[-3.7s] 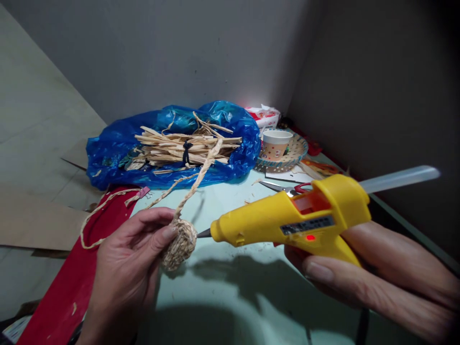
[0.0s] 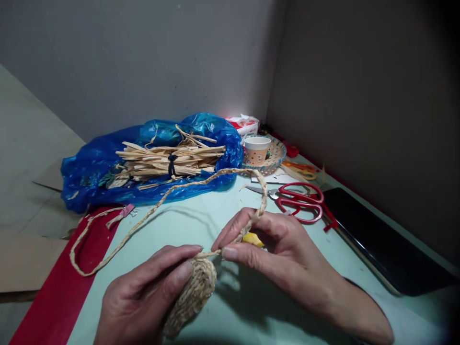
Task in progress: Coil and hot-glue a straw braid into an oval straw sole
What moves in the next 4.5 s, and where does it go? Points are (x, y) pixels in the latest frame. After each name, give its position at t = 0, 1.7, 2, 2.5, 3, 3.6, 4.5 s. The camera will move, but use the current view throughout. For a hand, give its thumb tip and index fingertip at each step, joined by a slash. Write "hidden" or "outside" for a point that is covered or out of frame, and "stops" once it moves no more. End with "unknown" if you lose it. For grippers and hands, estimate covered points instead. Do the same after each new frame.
oval straw sole with trailing braid: (192, 292) (183, 285) (182, 284) (182, 284) (188, 303) (206, 319) (188, 315)
right hand: (220, 250)/(224, 259) (214, 268)/(209, 275) (209, 272)/(202, 273) (205, 271)/(201, 279) (207, 261)/(199, 267) (208, 260)/(206, 267) (207, 266)/(197, 273)

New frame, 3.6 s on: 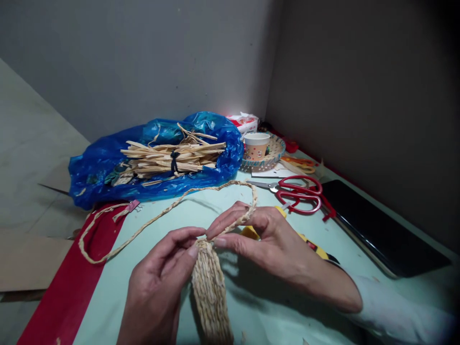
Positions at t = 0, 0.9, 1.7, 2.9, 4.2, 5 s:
oval straw sole with trailing braid: (210, 292) (194, 288) (192, 292) (210, 260) (218, 268) (214, 271)
left hand: (205, 240)/(199, 232) (199, 238)/(192, 234) (195, 237)/(183, 230) (190, 237)/(201, 227) (181, 227)/(184, 224) (173, 231)/(180, 226)
right hand: (211, 241)/(210, 247) (210, 246)/(202, 252) (206, 257)/(196, 256) (214, 260)/(223, 264) (207, 255)/(215, 257) (211, 255)/(222, 268)

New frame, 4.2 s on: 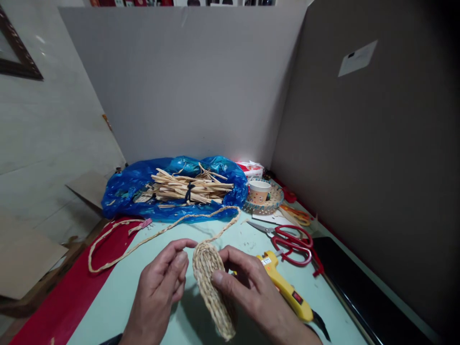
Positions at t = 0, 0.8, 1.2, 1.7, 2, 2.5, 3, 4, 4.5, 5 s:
oval straw sole with trailing braid: (213, 287) (209, 293) (213, 288) (211, 288) (210, 289) (209, 293) (209, 301) (207, 298) (216, 278) (227, 266)
left hand: (191, 248)/(192, 247) (183, 251)/(188, 248) (178, 251)/(169, 280) (193, 265)/(204, 255) (196, 266)/(206, 261) (193, 271)/(207, 260) (190, 282)/(214, 270) (201, 273)/(223, 271) unknown
right hand: (208, 273)/(212, 279) (209, 277)/(216, 292) (213, 272)/(221, 286) (212, 279)/(221, 296) (210, 283)/(219, 300) (213, 287)/(221, 303) (211, 292)/(216, 313) (211, 293)/(200, 283) (216, 265)/(219, 280) (226, 250)/(225, 259)

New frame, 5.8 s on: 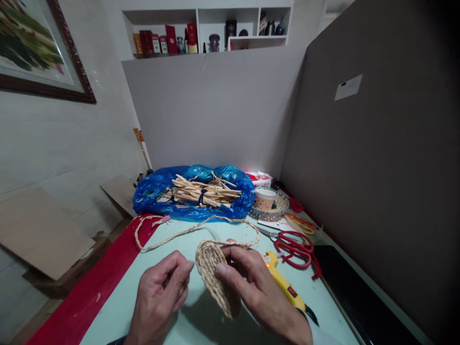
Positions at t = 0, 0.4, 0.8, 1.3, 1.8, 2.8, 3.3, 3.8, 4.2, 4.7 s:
oval straw sole with trailing braid: (216, 277) (218, 280) (214, 285) (218, 281) (202, 297) (141, 271) (162, 275) (163, 286) (175, 289) outside
left hand: (189, 256)/(180, 290) (188, 262)/(188, 277) (190, 253)/(196, 251) (206, 257)/(199, 242) (191, 256)/(185, 249) (130, 248)/(129, 244) (151, 254)/(150, 250) (155, 262)/(158, 246) (168, 270)/(168, 247) (184, 297)/(187, 279)
right hand: (217, 265)/(213, 263) (218, 267)/(209, 263) (215, 276)/(210, 269) (217, 267)/(212, 260) (214, 278)/(205, 266) (246, 318)/(242, 333) outside (240, 328)/(242, 323) outside (214, 282)/(208, 266)

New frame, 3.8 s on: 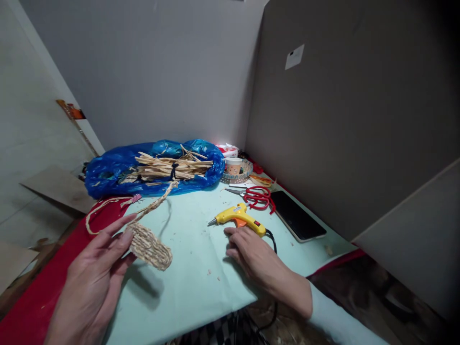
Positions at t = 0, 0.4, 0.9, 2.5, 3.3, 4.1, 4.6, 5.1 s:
oval straw sole with trailing braid: (149, 246) (162, 241) (194, 270) (187, 251) (192, 238) (197, 228) (199, 229) (201, 223)
left hand: (135, 228)/(134, 215) (152, 225)/(146, 212) (173, 240)/(172, 231) (180, 231)/(177, 231) (177, 232)/(168, 229) (167, 227)/(162, 238) (176, 230)/(170, 248) (193, 225)/(192, 239)
right hand: (223, 256)/(224, 254) (179, 338)/(167, 313) (198, 222)/(191, 214) (202, 237)/(179, 234) (194, 237)/(192, 231) (198, 225)/(199, 226) (201, 224)/(201, 223) (203, 222)/(202, 219)

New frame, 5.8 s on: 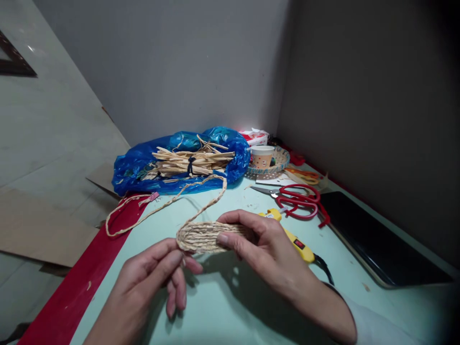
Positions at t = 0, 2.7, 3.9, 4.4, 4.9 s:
oval straw sole with trailing braid: (214, 238) (213, 232) (191, 237) (187, 231) (165, 185)
left hand: (192, 250)/(199, 258) (204, 243)/(201, 270) (173, 242)/(171, 237) (165, 235)/(162, 228) (154, 190)/(148, 181)
right hand: (216, 235)/(213, 235) (248, 226)/(247, 241) (151, 258)/(166, 266) (170, 328)/outside outside

